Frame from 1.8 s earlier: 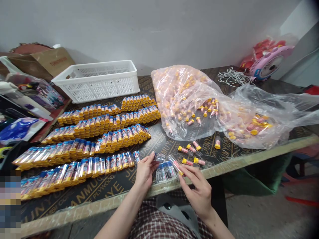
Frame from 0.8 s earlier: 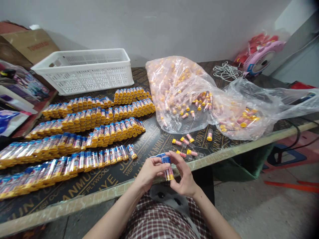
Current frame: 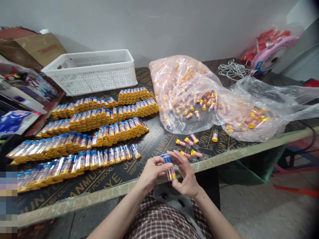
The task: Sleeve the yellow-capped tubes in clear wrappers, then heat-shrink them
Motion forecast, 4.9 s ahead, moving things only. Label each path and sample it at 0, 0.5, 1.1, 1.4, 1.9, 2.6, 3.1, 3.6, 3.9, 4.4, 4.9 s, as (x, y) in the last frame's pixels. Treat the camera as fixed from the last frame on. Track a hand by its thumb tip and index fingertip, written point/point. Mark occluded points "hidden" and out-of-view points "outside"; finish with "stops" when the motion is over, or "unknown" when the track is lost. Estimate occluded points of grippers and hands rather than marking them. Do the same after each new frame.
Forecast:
yellow-capped pink tube: (170, 171) (141, 149) stops
yellow-capped pink tube: (185, 155) (186, 155) (189, 152) (187, 158) (183, 159) (172, 162) (176, 176) (177, 175) (177, 175) (146, 149) (145, 149)
clear wrapper with blue band: (169, 167) (140, 147) (140, 149) stops
clear wrapper with blue band: hidden hidden hidden hidden (163, 149) (169, 157) (176, 172) (176, 171) (176, 171) (145, 147) (145, 148)
left hand: (173, 164)/(172, 163) (144, 146)/(138, 136) (163, 156)/(163, 158) (163, 156)/(162, 157) (163, 147)/(161, 149) (168, 151)/(166, 144) (180, 169)/(178, 167) (180, 168)/(177, 168) (181, 169)/(177, 169) (148, 145)/(141, 145) (164, 158)/(162, 157)
right hand: (174, 178)/(175, 153) (190, 155)/(186, 150) (187, 155)/(184, 144) (188, 160)/(184, 155) (187, 168)/(185, 159) (180, 170)/(173, 160) (181, 184)/(179, 156) (180, 183)/(182, 155) (180, 182)/(182, 154) (176, 168)/(186, 147) (192, 154)/(187, 144)

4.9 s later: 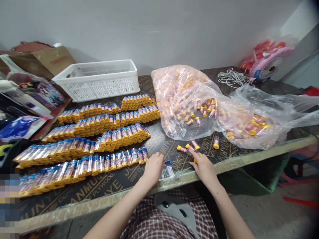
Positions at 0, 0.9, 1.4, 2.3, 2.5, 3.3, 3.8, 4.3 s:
yellow-capped pink tube: (195, 159) (202, 160) (187, 166) (180, 171) (184, 168) (174, 169) (178, 183) (177, 182)
clear wrapper with blue band: hidden (167, 160) (165, 157) (164, 159) (164, 162) (168, 162) (177, 178) (176, 178)
left hand: (164, 165)/(163, 163) (165, 162)/(161, 156) (162, 151)/(160, 156) (161, 152)/(162, 160) (159, 151)/(162, 160) (167, 157)/(166, 154) (182, 177)/(182, 173) (182, 175)/(180, 174)
right hand: (193, 160)/(188, 150) (205, 161)/(198, 160) (196, 172)/(190, 167) (189, 178)/(183, 172) (192, 176)/(187, 170) (184, 176)/(178, 171) (182, 191)/(179, 165) (181, 190)/(181, 162)

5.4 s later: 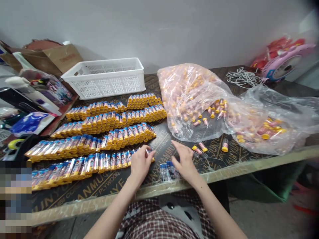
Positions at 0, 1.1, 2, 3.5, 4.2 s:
yellow-capped pink tube: hidden (199, 167) (190, 173) (188, 185) (186, 187)
clear wrapper with blue band: hidden (171, 166) (178, 161) (187, 180) (185, 183)
left hand: (155, 152)/(151, 152) (169, 166)/(172, 161) (170, 153)/(168, 161) (189, 175)/(187, 176) (189, 177)/(188, 178)
right hand: (174, 156)/(171, 142) (197, 168)/(193, 163) (195, 184)/(192, 173) (191, 191)/(195, 163) (188, 196)/(188, 166)

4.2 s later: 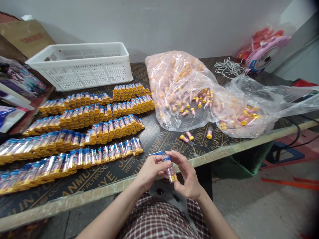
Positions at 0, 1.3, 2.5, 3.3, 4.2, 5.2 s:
yellow-capped pink tube: (171, 173) (140, 145) (140, 145) (140, 145) hidden hidden
yellow-capped pink tube: (184, 139) (187, 138) (175, 157) (170, 170) (140, 150) (141, 145)
clear wrapper with blue band: (169, 169) (140, 144) (140, 144) (140, 144) hidden hidden
clear wrapper with blue band: hidden hidden (160, 147) (170, 167) (140, 148) (141, 144)
left hand: (175, 163)/(174, 164) (155, 153)/(156, 155) (154, 141)/(153, 147) (174, 162)/(172, 163) (145, 145)/(138, 141) (157, 154)/(156, 154)
right hand: (175, 181)/(174, 153) (185, 140)/(186, 134) (180, 166)/(178, 159) (175, 178)/(172, 152) (171, 162)/(178, 141) (192, 138)/(190, 132)

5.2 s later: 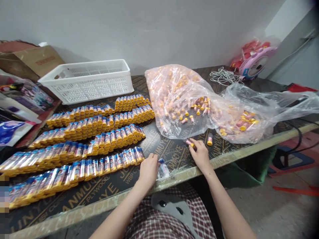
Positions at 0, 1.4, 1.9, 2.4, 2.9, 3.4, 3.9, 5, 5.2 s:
yellow-capped pink tube: (190, 143) (169, 169) (171, 175) (173, 179) (163, 172) (140, 154) stops
yellow-capped pink tube: (210, 139) (210, 139) (210, 139) (210, 139) (210, 139) (197, 149) (184, 159) (182, 164) (182, 165)
clear wrapper with blue band: hidden (158, 159) (170, 171) (172, 175) (162, 169) (140, 153) stops
left hand: (157, 163)/(156, 163) (156, 151)/(157, 156) (175, 172)/(175, 172) (175, 175)/(176, 175) (164, 168)/(162, 170) (120, 155)/(112, 152) (160, 165)/(157, 162) (162, 160)/(156, 154) (164, 158)/(160, 159)
right hand: (190, 145)/(188, 139) (177, 179)/(172, 169) (177, 181)/(179, 157) (178, 187)/(175, 160) (173, 175)/(177, 148) (200, 141)/(200, 139) (180, 159)/(181, 155) (186, 172)/(184, 164) (187, 173)/(186, 165)

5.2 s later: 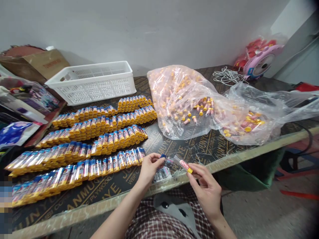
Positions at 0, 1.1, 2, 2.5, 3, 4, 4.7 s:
yellow-capped pink tube: (185, 166) (186, 166) (170, 177) (174, 181) (174, 182) (143, 155) (143, 155)
clear wrapper with blue band: (167, 160) (166, 157) (169, 171) (173, 177) (173, 178) (142, 154) (142, 154)
left hand: (166, 159)/(163, 160) (161, 152)/(160, 158) (170, 163)/(170, 165) (176, 171)/(176, 170) (176, 172)/(175, 171) (129, 155)/(126, 154) (158, 164)/(159, 162)
right hand: (190, 175)/(189, 167) (191, 175)/(190, 167) (177, 188)/(175, 163) (178, 190)/(175, 161) (178, 191)/(176, 161) (181, 140)/(183, 132) (181, 114)/(188, 110)

